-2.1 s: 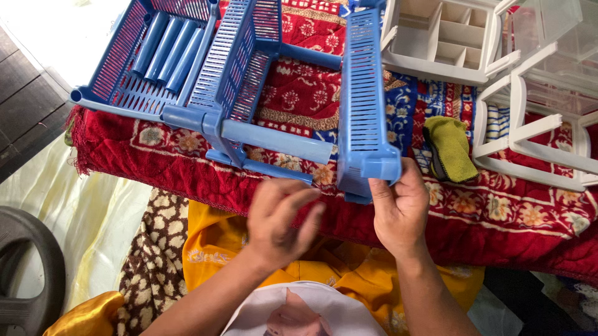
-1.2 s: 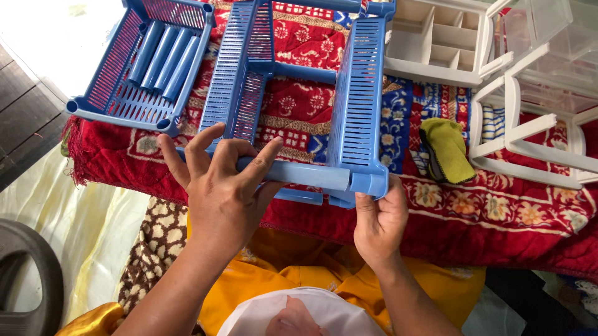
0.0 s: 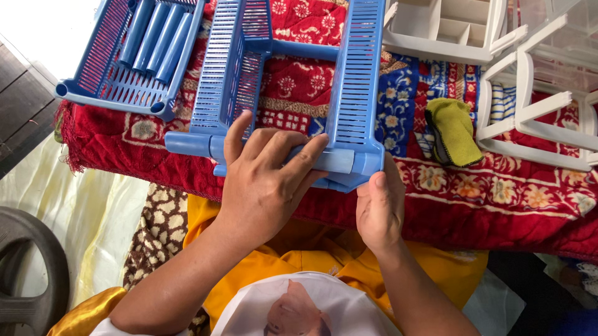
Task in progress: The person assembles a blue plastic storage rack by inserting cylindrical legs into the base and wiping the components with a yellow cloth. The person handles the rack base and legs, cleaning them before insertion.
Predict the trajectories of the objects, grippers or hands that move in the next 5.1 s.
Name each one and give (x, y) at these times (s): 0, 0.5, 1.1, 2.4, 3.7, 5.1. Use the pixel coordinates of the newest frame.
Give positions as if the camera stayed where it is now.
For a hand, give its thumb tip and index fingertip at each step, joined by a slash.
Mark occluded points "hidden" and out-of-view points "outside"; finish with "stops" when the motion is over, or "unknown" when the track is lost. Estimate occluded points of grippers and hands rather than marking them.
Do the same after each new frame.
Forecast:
blue slotted basket tray: (357, 84) (354, 85) (354, 87) (349, 94) stops
blue rack base with legs: (229, 70) (228, 70) (231, 72) (227, 90) stops
left hand: (319, 172)/(326, 136) (329, 180)/(328, 141) (328, 182)/(325, 141) (258, 179)/(186, 121) (265, 173)/(219, 143) (269, 173)/(223, 145)
right hand: (382, 174)/(358, 145) (380, 179)/(356, 147) (343, 179)/(358, 142) (327, 183)/(353, 155) stops

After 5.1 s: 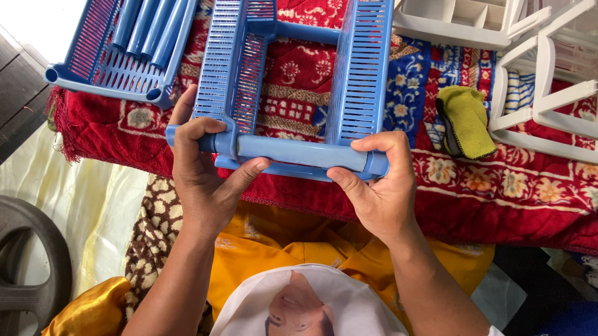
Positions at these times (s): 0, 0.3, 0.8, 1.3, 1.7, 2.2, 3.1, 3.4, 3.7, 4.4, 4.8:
blue slotted basket tray: (361, 77) (360, 76) (359, 77) (362, 54) (379, 13) outside outside outside (427, 8) (405, 10) (395, 28)
blue rack base with legs: (229, 70) (230, 70) (231, 70) (230, 48) (222, 16) outside outside outside (211, 0) (206, 2) (207, 19)
left hand: (271, 163)/(220, 131) (274, 163)/(223, 131) (274, 162)/(224, 131) (273, 160)/(220, 122) (279, 150)/(227, 115) (275, 121)/(196, 69) (264, 107)/(200, 57) (251, 75)/(202, 32) (254, 80)/(250, 77) (316, 138)/(306, 106) (317, 130)/(323, 105)
right hand: (332, 172)/(361, 148) (333, 173)/(361, 147) (334, 173)/(361, 149) (334, 170)/(357, 146) (368, 107)/(367, 76) (347, 97)/(356, 77) (345, 96)/(344, 83) (345, 110)/(342, 99) (465, 83)/(428, 30) (400, 78)/(403, 39) (379, 104)/(384, 64)

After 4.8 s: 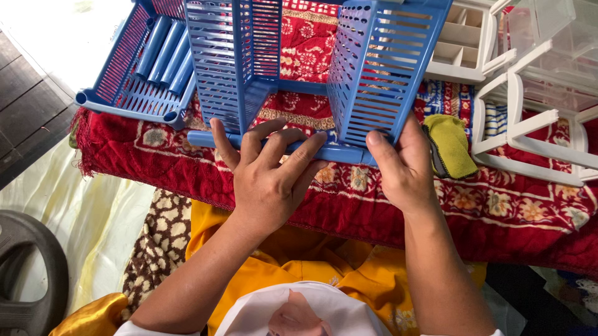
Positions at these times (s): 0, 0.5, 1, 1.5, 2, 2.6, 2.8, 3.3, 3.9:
blue slotted basket tray: (378, 75) (380, 79) (381, 81) (383, 81) (384, 82) (382, 81) (383, 79) (380, 81) (356, 93)
blue rack base with legs: (234, 65) (235, 68) (235, 72) (235, 75) (235, 77) (233, 78) (231, 77) (232, 81) (241, 83)
left hand: (317, 153)/(322, 132) (322, 164)/(318, 139) (321, 171)/(321, 143) (318, 169)/(321, 145) (317, 168)/(325, 148) (319, 167)/(329, 147) (319, 167)/(329, 147) (312, 171)/(324, 155) (297, 183)/(307, 169)
right hand: (369, 132)/(372, 101) (327, 173)/(354, 146) (330, 174)/(350, 156) (334, 171)/(351, 154) (334, 170)/(352, 156) (335, 172)/(354, 155) (334, 173)/(353, 157) (332, 178)/(348, 154) (357, 167)/(375, 134)

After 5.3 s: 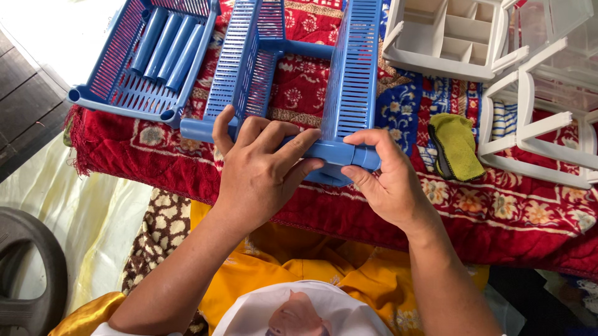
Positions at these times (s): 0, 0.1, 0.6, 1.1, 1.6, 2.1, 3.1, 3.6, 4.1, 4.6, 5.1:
blue slotted basket tray: (355, 79) (355, 80) (360, 87) (362, 92) (362, 89) (361, 89) (362, 89) (359, 97) (361, 94) (380, 62) (393, 59)
blue rack base with legs: (243, 65) (243, 66) (249, 69) (251, 80) (252, 80) (253, 80) (256, 80) (252, 90) (255, 86) (257, 59) (238, 47)
left hand: (320, 163)/(316, 134) (321, 165)/(316, 135) (321, 176)/(310, 125) (262, 168)/(243, 106) (266, 169)/(247, 132) (266, 170)/(245, 144) (268, 174)/(247, 148) (268, 159)/(225, 107) (252, 140)/(232, 91) (264, 149)/(232, 85) (264, 123)/(222, 72)
right hand: (343, 169)/(351, 143) (342, 170)/(351, 143) (334, 172)/(353, 151) (338, 177)/(360, 145) (335, 173)/(353, 152) (338, 176)/(356, 157) (339, 179)/(359, 160) (340, 176)/(374, 126) (375, 146)/(360, 120) (340, 145)/(346, 126) (339, 151)/(342, 139)

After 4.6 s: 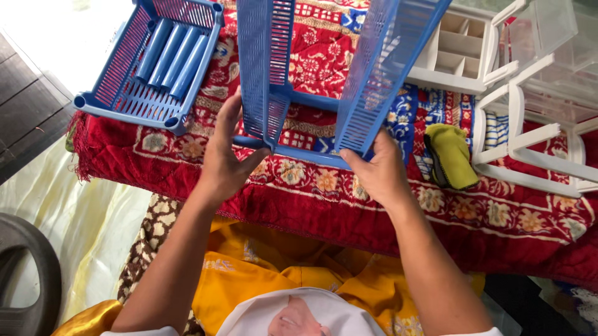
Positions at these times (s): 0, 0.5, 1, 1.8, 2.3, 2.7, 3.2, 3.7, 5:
blue slotted basket tray: (383, 70) (395, 68) (406, 56) (362, 67) (365, 83) (372, 95) (373, 96) (374, 92) (353, 90)
blue rack base with legs: (264, 65) (247, 53) (253, 40) (222, 60) (230, 74) (233, 83) (231, 86) (229, 85) (249, 76)
left hand: (269, 152)/(240, 89) (270, 127)/(231, 77) (270, 115)/(250, 84) (305, 189)/(296, 182) (320, 165)/(312, 141) (327, 173)/(321, 148) (325, 174)/(322, 150) (323, 174)/(324, 152) (344, 167)/(320, 128)
right hand: (343, 150)/(349, 131) (342, 155)/(345, 144) (432, 90)/(409, 54) (369, 124)/(368, 83) (414, 91)/(377, 80) (401, 95)/(379, 93) (399, 101)/(378, 106) (404, 100)/(380, 98) (410, 85)/(369, 93)

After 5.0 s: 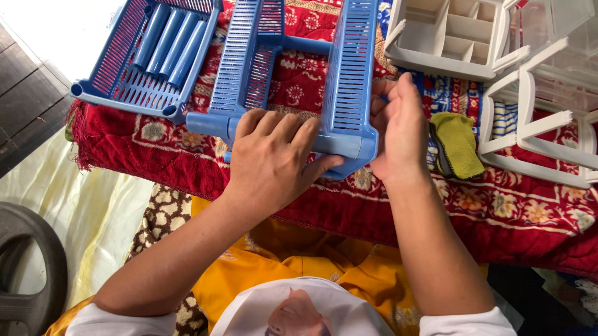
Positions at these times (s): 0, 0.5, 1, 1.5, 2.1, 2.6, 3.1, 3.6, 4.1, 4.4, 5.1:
blue slotted basket tray: (350, 79) (356, 85) (365, 79) (304, 65) (303, 50) (300, 42) (351, 71) (358, 82) (359, 92) (353, 96) (366, 103)
blue rack base with legs: (243, 65) (245, 66) (271, 82) (259, 145) (296, 142) (274, 57) (323, 57) (315, 8) (320, 18) (309, 24) (315, 30)
yellow cloth: (456, 145) (456, 145) (456, 145) (447, 130) (495, 92) (407, 52) (268, 84) (324, 104) (291, 94) (408, 63) (320, 135)
left hand: (342, 159)/(317, 119) (343, 168)/(318, 137) (290, 120)/(261, 76) (185, 97)/(209, 92) (216, 97)/(217, 89) (253, 130)/(227, 67) (249, 104)/(258, 74) (261, 123)/(259, 82) (272, 140)/(270, 101) (273, 144)/(265, 100) (275, 146)/(268, 101)
right hand: (410, 75)/(368, 83) (399, 75)/(361, 71) (426, 66)/(425, 52) (434, 124)/(461, 101) (481, 98)/(514, 82) (397, 61)/(422, 24) (286, 112)/(259, 82) (340, 126)/(332, 107) (304, 125)/(299, 90) (398, 66)/(418, 38) (331, 153)/(333, 130)

